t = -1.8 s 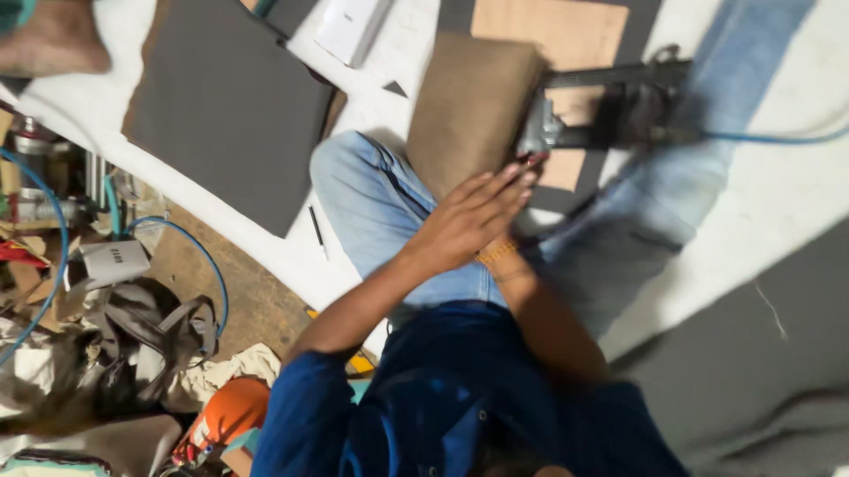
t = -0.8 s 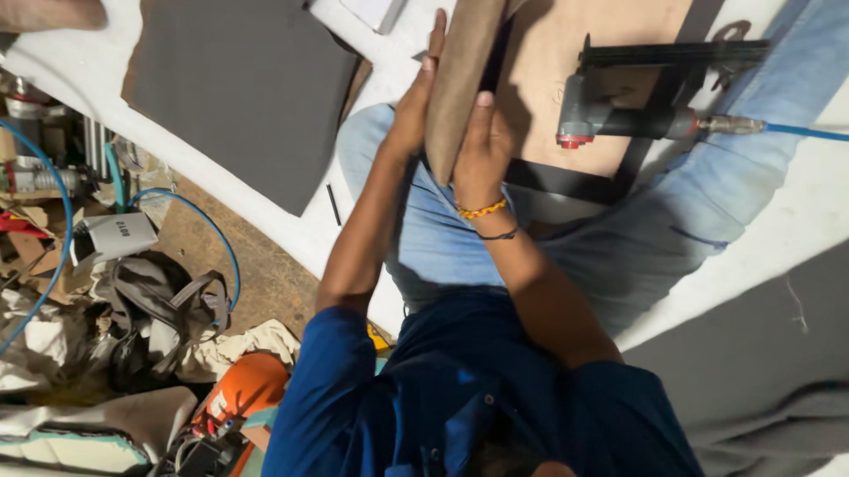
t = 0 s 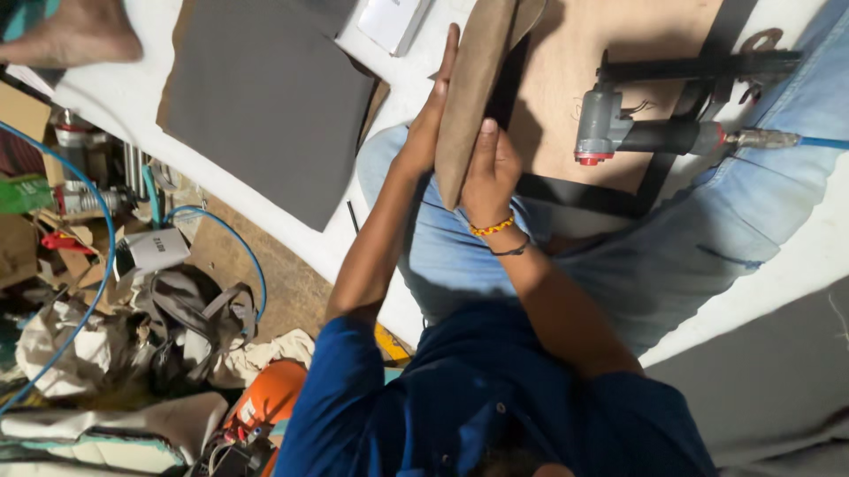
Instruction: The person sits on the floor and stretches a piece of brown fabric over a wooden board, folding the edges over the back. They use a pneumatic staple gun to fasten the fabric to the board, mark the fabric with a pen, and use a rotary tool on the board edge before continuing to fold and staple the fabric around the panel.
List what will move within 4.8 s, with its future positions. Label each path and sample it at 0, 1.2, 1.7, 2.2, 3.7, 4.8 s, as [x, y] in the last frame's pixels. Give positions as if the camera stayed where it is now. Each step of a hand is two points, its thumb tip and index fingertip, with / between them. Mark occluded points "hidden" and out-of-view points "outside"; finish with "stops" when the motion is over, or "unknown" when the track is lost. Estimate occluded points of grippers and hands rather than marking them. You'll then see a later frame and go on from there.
brown fabric-covered panel: [478, 90] [459, 86] [444, 80] [437, 75] [432, 88] [466, 54]
pneumatic staple gun with blue hose: [657, 111] [657, 111] [657, 107] [535, 117] [514, 136] [641, 75]
left hand: [438, 77]/[449, 27] [446, 172]/[459, 111] [437, 153]/[435, 92] [425, 160]/[427, 105] [409, 140]/[370, 111] [469, 137]/[421, 94]
right hand: [488, 127]/[461, 130] [505, 135]/[523, 142] [629, 136]/[637, 119] [528, 145]/[531, 113] [517, 165]/[519, 132] [632, 120]/[629, 108]

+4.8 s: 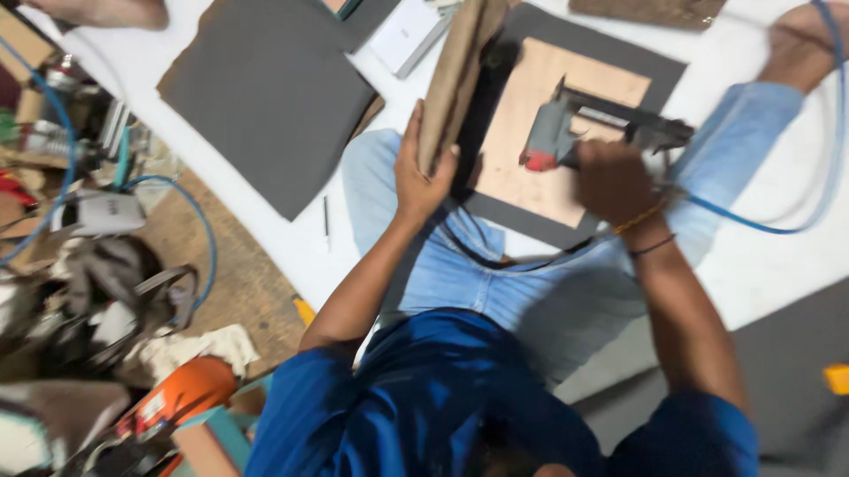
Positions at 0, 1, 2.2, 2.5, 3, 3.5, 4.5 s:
brown fabric-covered panel: [459, 80] [493, 86] hidden hidden hidden hidden hidden
pneumatic staple gun with blue hose: [590, 133] [577, 156] [577, 156] [586, 151] outside [784, 240] [787, 243]
left hand: [450, 148]/[416, 104] [481, 161]/[448, 109] [481, 182]/[487, 165] [482, 173]/[484, 157] [473, 124]/[467, 104] [536, 205]/[554, 174] [513, 225]/[514, 218]
right hand: [581, 166]/[580, 156] [592, 6]/outside [627, 146]/[631, 148] [587, 170]/[589, 167] [808, 235]/[839, 215] [749, 264]/[768, 258] [519, 196]/[543, 183]

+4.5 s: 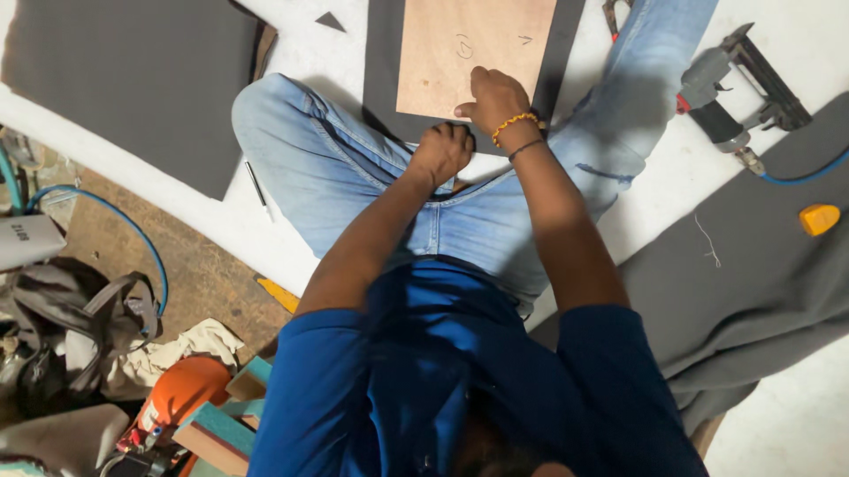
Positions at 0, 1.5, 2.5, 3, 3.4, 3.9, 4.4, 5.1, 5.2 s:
pneumatic staple gun with blue hose: [732, 93] [732, 93] [732, 93] [742, 97] [832, 33] [512, 84] [495, 109] [559, 1] [554, 13]
wooden board with grey-backed brown fabric: [471, 50] [472, 55] [471, 50] [472, 55] [467, 66] [477, 56] [479, 47] [473, 35] [463, 13]
left hand: [460, 147]/[459, 139] [451, 152]/[450, 146] [462, 110]/[459, 87] [464, 111]/[460, 91] [470, 106]/[466, 72] [480, 86]/[464, 26] [490, 89]/[466, 27] [471, 88]/[465, 35] [468, 88]/[458, 42]
right hand: [456, 113]/[479, 91] [451, 109]/[470, 79] [548, 71]/[553, 65] [696, 136]/[731, 113] [819, 97]/[839, 66] [552, 109]/[552, 78] [534, 128]/[536, 103] [594, 44]/[596, 10] [584, 61]/[580, 34]

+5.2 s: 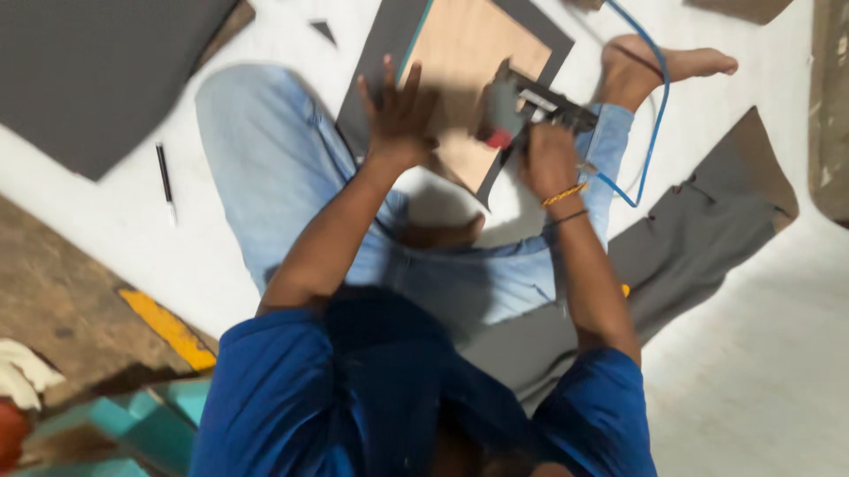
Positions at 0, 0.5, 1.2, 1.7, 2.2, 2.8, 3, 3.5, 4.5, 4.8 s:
pneumatic staple gun with blue hose: [524, 113] [483, 129] [483, 129] [483, 129] [483, 129] [483, 129] [483, 129] [481, 136] [510, 72] [507, 68]
wooden board with grey-backed brown fabric: [464, 86] [466, 83] [451, 87] [442, 96] [441, 97] [439, 105] [432, 113] [431, 115] [432, 123] [430, 125]
left hand: [430, 139]/[434, 96] outside [490, 13]/outside [468, 44]/[471, 23] [480, 17]/[475, 17] [456, 59]/[459, 58] [453, 73]/[457, 65] stops
right hand: [526, 152]/[530, 131] [501, 96]/[503, 83] [493, 5]/[493, 2] [471, 50]/[483, 22] [482, 16]/[487, 23] [472, 67]/[484, 59] [477, 97]/[485, 88] [476, 171]/[480, 154] [504, 118]/[512, 96] [502, 115]/[512, 92]

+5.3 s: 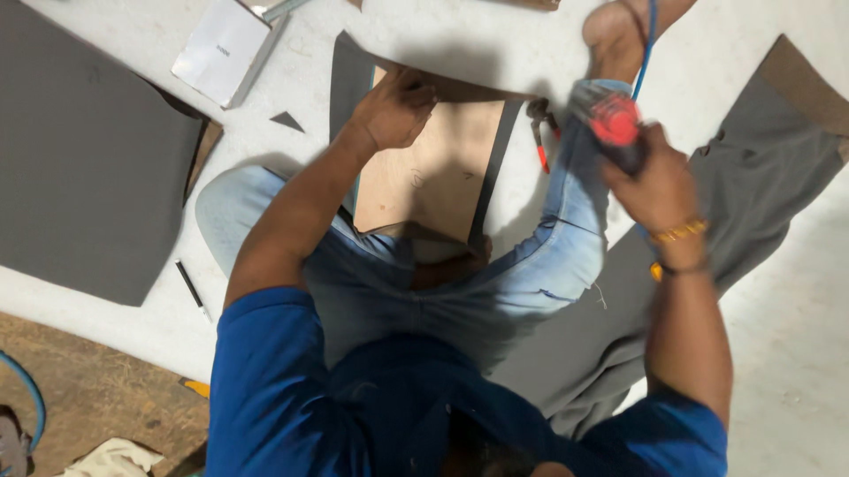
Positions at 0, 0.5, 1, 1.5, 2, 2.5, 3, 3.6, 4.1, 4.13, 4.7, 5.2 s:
pneumatic staple gun with blue hose: [610, 122] [607, 220] [596, 219] [599, 226] stops
wooden board with grey-backed brown fabric: [427, 159] [429, 157] [429, 157] [429, 157] [426, 149] [436, 148] [506, 143] [496, 175] [505, 174] [505, 171] [492, 179] [473, 174]
left hand: [426, 110]/[428, 104] [505, 468]/[564, 473] outside [480, 219]/[473, 212] [349, 131]/[331, 137] [390, 162]/[374, 151] [487, 216]/[495, 186] [422, 145]/[434, 155] [486, 66]/[460, 24] [473, 67]/[450, 28] [466, 148]/[468, 100] [444, 129]/[442, 82]
right hand: [605, 165]/[637, 136] [578, 234]/[590, 222] [564, 224]/[575, 213] [616, 232]/[629, 226] [433, 170]/[466, 135] [427, 171]/[456, 131] [510, 150]/[496, 153] [530, 150]/[521, 143] [536, 154]/[529, 134] [537, 155]/[529, 135] [505, 164]/[485, 153] [484, 153]/[467, 153]

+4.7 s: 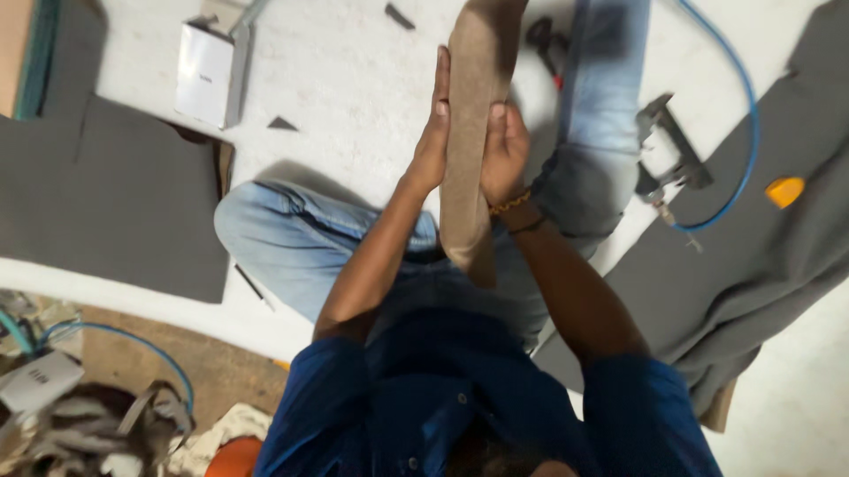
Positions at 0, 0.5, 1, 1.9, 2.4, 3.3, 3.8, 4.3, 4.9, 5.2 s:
pneumatic staple gun with blue hose: [666, 152] [666, 152] [666, 152] [691, 136] [515, 128] [532, 131] [682, 153] [657, 203] stops
wooden board with grey-backed brown fabric: [474, 133] [455, 131] [453, 131] [464, 148] [454, 146] [463, 146] [418, 119] [291, 86] [451, 154] [362, 166]
left hand: [443, 106]/[441, 52] [410, 93]/[407, 42] [449, 129]/[421, 74] [426, 118]/[406, 52] [418, 114]/[396, 44] [417, 123]/[399, 44] [389, 112]/[351, 54] [322, 172]/[284, 147] [369, 182]/[363, 134] [271, 116]/[309, 89]
right hand: [498, 111]/[476, 104] [473, 105]/[458, 110] [450, 113]/[444, 122] [670, 174]/[684, 168] [505, 170]/[496, 144] [524, 170]/[524, 148] [655, 187]/[686, 173] [554, 151]/[535, 137] [429, 151]/[424, 108] [362, 170]/[361, 134]

